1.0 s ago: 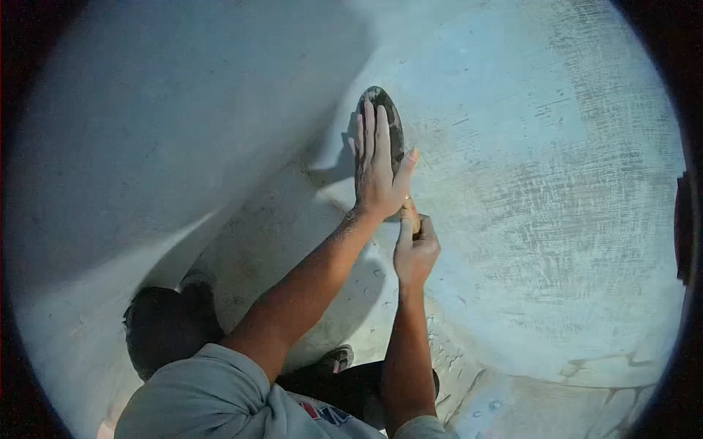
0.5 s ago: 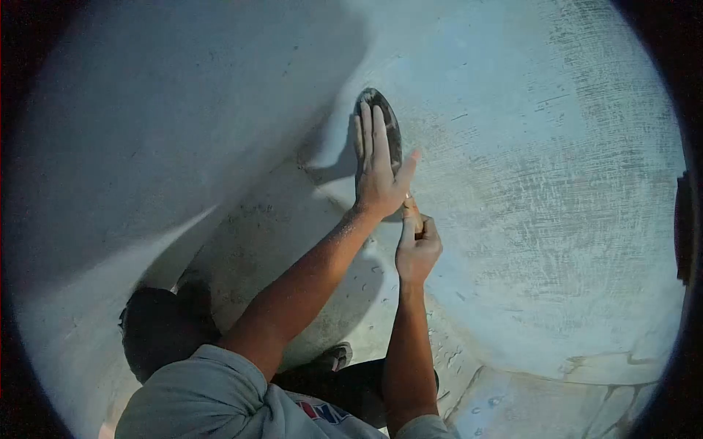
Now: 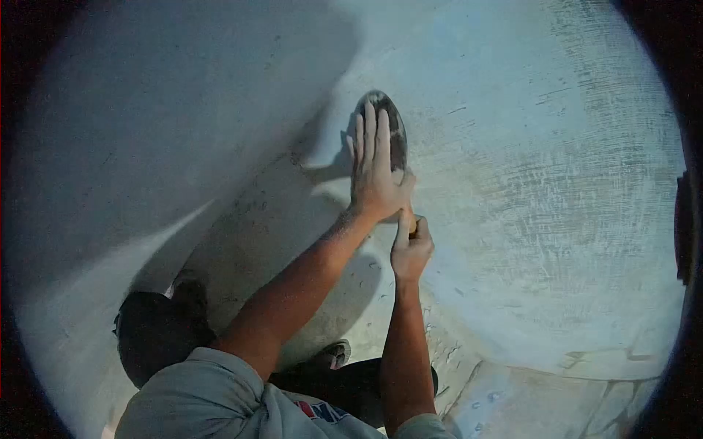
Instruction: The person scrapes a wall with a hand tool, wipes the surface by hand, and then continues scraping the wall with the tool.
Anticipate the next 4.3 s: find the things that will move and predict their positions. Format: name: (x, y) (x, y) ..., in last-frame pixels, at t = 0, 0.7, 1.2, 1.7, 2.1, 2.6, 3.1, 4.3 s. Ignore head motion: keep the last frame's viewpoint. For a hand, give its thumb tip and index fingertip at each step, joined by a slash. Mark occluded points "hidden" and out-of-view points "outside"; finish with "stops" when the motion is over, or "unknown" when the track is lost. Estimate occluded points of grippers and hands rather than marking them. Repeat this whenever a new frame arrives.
oval-bladed metal trowel with wooden handle: (395, 157) (391, 177) (389, 164) (390, 152) (395, 164) (383, 152) (377, 146) (393, 178)
left hand: (406, 169)/(382, 115) (400, 182)/(380, 132) (398, 165)/(378, 118) (400, 162)/(376, 110) (398, 169)/(382, 116) (391, 165)/(370, 111) (391, 162)/(366, 107) (397, 182)/(376, 129)
right hand: (406, 215)/(403, 227) (397, 218)/(395, 226) (392, 213)/(390, 227) (402, 211)/(400, 221) (402, 213)/(397, 225) (399, 208)/(396, 220) (395, 206)/(394, 220) (402, 218)/(397, 229)

